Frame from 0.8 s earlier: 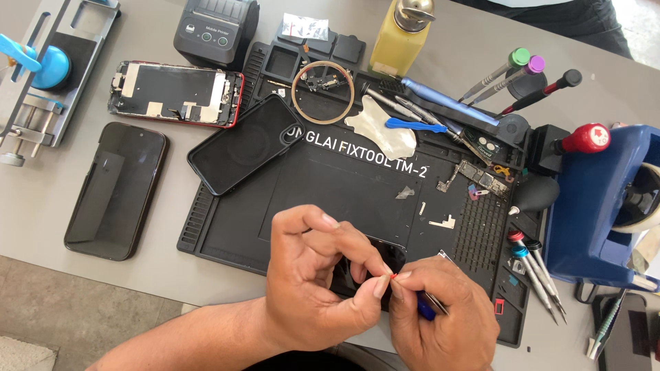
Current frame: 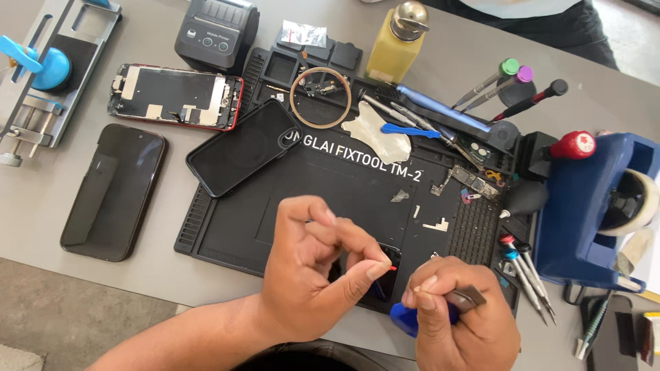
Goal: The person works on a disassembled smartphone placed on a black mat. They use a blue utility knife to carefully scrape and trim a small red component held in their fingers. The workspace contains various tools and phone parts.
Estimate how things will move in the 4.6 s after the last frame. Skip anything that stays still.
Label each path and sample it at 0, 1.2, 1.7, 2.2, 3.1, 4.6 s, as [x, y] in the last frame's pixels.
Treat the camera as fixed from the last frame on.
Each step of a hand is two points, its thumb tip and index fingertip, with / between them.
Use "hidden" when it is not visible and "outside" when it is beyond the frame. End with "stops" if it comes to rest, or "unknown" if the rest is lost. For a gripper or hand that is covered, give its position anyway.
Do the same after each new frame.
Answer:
blue utility knife: [438, 308] [453, 325] [465, 368] outside [469, 370] outside
small red component: [392, 268] [276, 222] [271, 217] [268, 217] [278, 235] outside
left hand: [380, 263]/[332, 231] [263, 223]/[264, 224] [259, 218]/[257, 221] [250, 222]/[246, 198] [266, 237]/[250, 206] outside
right hand: [425, 288]/[427, 289] [440, 317]/[435, 305] [469, 322]/[464, 320] [475, 323]/[467, 329] [474, 324]/[467, 334] outside

